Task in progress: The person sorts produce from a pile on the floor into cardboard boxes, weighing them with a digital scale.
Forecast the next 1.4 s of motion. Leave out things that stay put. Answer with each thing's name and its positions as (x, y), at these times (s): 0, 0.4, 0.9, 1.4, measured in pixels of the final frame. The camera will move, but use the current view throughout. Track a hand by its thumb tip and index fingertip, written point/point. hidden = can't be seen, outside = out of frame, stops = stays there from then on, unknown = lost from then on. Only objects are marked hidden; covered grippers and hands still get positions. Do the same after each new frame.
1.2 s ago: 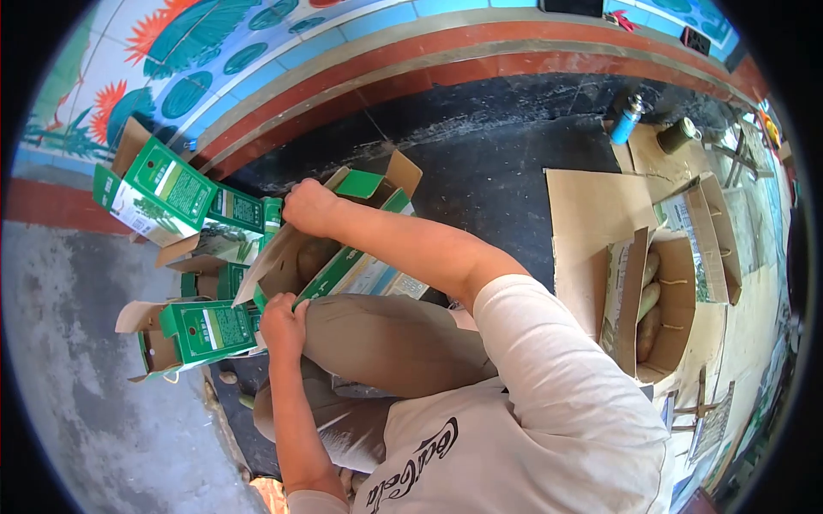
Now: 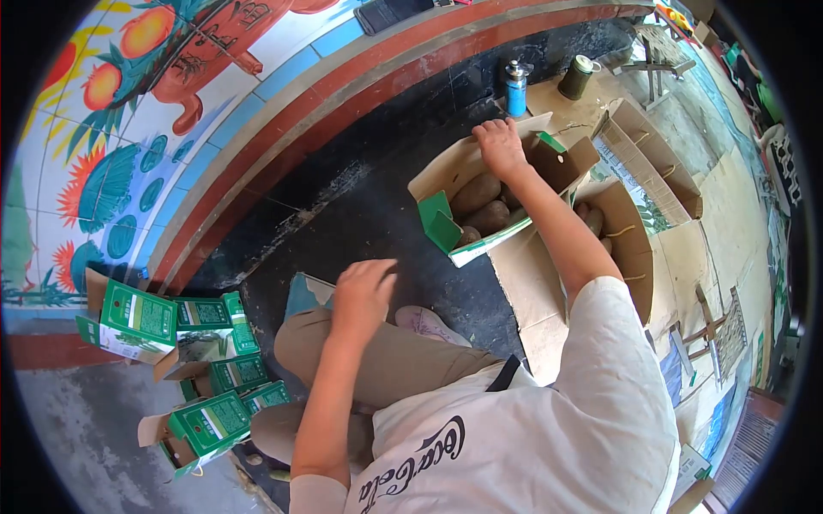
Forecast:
left hand: (390, 278)/(390, 262) (194, 337)/(203, 318) (431, 425)/(434, 422) (379, 404)/(383, 393)
right hand: (485, 143)/(476, 129) (315, 289)/(305, 280) (288, 437)/(286, 452) (312, 420)/(307, 440)

